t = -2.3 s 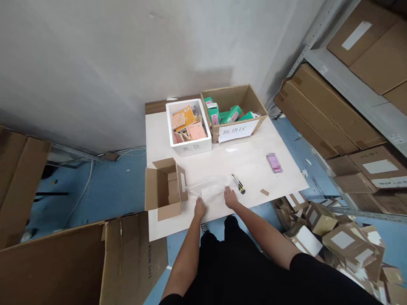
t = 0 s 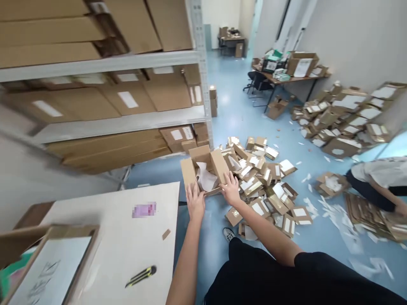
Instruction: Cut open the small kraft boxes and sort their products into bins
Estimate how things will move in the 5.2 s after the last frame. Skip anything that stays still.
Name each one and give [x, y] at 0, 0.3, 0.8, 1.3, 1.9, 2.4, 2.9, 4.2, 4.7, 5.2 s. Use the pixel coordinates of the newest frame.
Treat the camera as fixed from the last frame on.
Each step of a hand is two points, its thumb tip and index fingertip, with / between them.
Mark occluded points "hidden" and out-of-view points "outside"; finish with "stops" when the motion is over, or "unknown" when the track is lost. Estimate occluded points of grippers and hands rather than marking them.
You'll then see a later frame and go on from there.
open cardboard box: [205, 172] [246, 148] hidden hidden hidden hidden hidden hidden hidden hidden
clear plastic bag: [205, 177] [245, 152] hidden hidden hidden hidden hidden hidden hidden hidden
left hand: [204, 196]/[206, 193] [238, 166]/[242, 163] [227, 168]/[230, 158] [178, 219]/[171, 206] outside unknown
right hand: [222, 190]/[219, 187] [257, 168]/[255, 164] [246, 165]/[242, 156] [189, 196]/[179, 189] outside unknown

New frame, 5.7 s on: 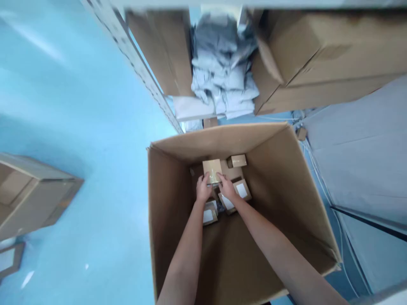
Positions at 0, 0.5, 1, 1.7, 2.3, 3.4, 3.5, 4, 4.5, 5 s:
small taped kraft box with white label: [212, 171] [247, 187] outside outside outside outside outside outside outside outside
left hand: [211, 185]/[209, 173] [239, 215]/[243, 194] outside outside outside outside outside outside outside outside
right hand: [221, 184]/[217, 174] [260, 218]/[256, 195] outside outside outside outside outside outside unknown

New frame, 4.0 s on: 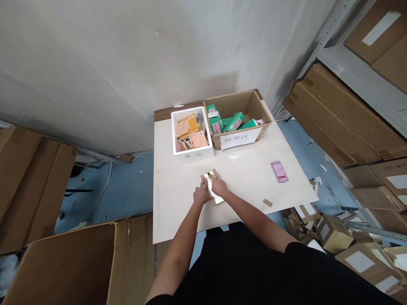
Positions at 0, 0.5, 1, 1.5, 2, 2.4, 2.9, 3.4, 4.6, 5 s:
small taped kraft box with white label: [214, 186] [213, 185] [214, 186] [211, 186] [204, 187] [205, 186] [204, 186] [201, 184] [210, 186] [210, 187]
black and yellow utility knife: [211, 177] [218, 190] [225, 204] [230, 187] [228, 190] [226, 186] [226, 188] hidden [230, 187] [230, 193]
left hand: [213, 199]/[207, 179] [213, 198]/[208, 179] [215, 197]/[209, 178] [212, 197]/[206, 182] [206, 192]/[210, 182] [206, 192]/[210, 183] [206, 192]/[210, 182] [200, 190]/[200, 182] [211, 192]/[213, 183] [211, 193]/[213, 184]

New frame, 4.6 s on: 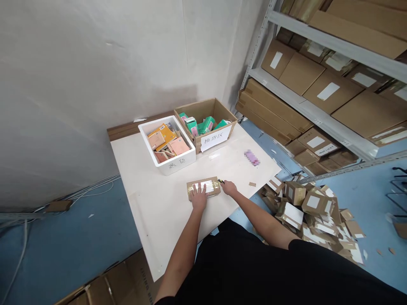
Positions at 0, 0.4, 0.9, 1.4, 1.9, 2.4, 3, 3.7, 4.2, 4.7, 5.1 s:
small taped kraft box with white label: [203, 188] [204, 189] [206, 188] [222, 183] [204, 191] [190, 199] [196, 196] [195, 197] [196, 197] [199, 194] [210, 186]
black and yellow utility knife: [222, 182] [224, 187] [222, 189] [232, 179] [223, 189] [204, 197] [203, 193] [188, 188] [189, 188] [226, 202] [224, 177]
left hand: [207, 193]/[205, 184] [207, 194]/[206, 185] [197, 188]/[197, 180] [224, 193]/[220, 184] [210, 199]/[200, 195] [186, 210]/[175, 206] [198, 201]/[189, 190] [198, 202]/[187, 191] [198, 202]/[186, 192] [199, 200]/[187, 190] [218, 197]/[207, 190]
right hand: [219, 184]/[223, 187] [222, 189]/[224, 192] [215, 192]/[221, 190] [227, 172]/[228, 176] [219, 182]/[219, 186] [199, 190]/[199, 194] [196, 187]/[198, 192] [188, 189]/[190, 190] [192, 196]/[192, 193] [222, 201]/[224, 200] [219, 182]/[225, 179]

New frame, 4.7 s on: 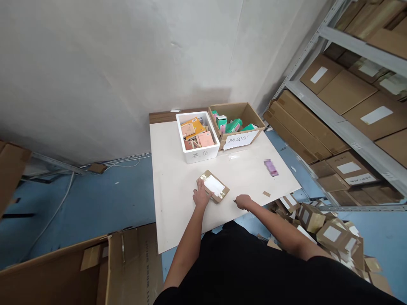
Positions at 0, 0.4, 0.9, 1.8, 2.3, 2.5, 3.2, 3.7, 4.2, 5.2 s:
small taped kraft box with white label: [213, 186] [224, 182] [232, 179] [231, 178] [231, 179] stops
black and yellow utility knife: [237, 202] [242, 176] [261, 179] [263, 178] [251, 176] [246, 162] [250, 165] [262, 180] [266, 183] [258, 177]
left hand: [212, 192]/[203, 180] [230, 194]/[221, 185] [236, 184]/[233, 176] [234, 184]/[232, 176] [227, 182]/[223, 175] [228, 192]/[226, 184] [236, 191]/[231, 180] [235, 186]/[232, 179] stops
right hand: [234, 200]/[236, 199] [234, 180]/[240, 179] [251, 175]/[252, 181] [246, 175]/[250, 181] [238, 177]/[242, 178] [234, 170]/[239, 169] [238, 175]/[243, 171] [249, 176]/[251, 181] [250, 182]/[255, 186] [248, 183]/[248, 183]

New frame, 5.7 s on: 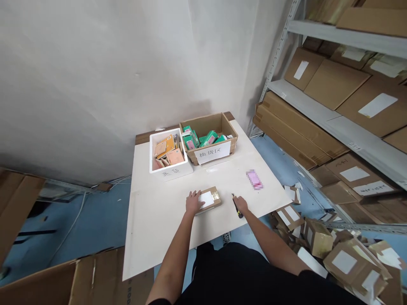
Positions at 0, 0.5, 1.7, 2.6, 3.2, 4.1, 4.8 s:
small taped kraft box with white label: [207, 200] [206, 200] [212, 201] [214, 202] [214, 201] [205, 199] [157, 209]
black and yellow utility knife: [237, 206] [234, 195] stops
bubble-wrapped product: hidden hidden [213, 201] [213, 201] [214, 200] [205, 201] [195, 201]
left hand: [203, 201]/[200, 192] [204, 200]/[197, 196] [201, 204]/[194, 200] [219, 221]/[215, 218] [219, 221]/[218, 220] [204, 217]/[206, 217] [148, 229]/[152, 227]
right hand: [235, 196]/[236, 201] [214, 198]/[219, 193] [223, 197]/[221, 186] [219, 194]/[213, 181] [212, 202]/[208, 192] [204, 199]/[200, 193] [194, 198]/[188, 186]

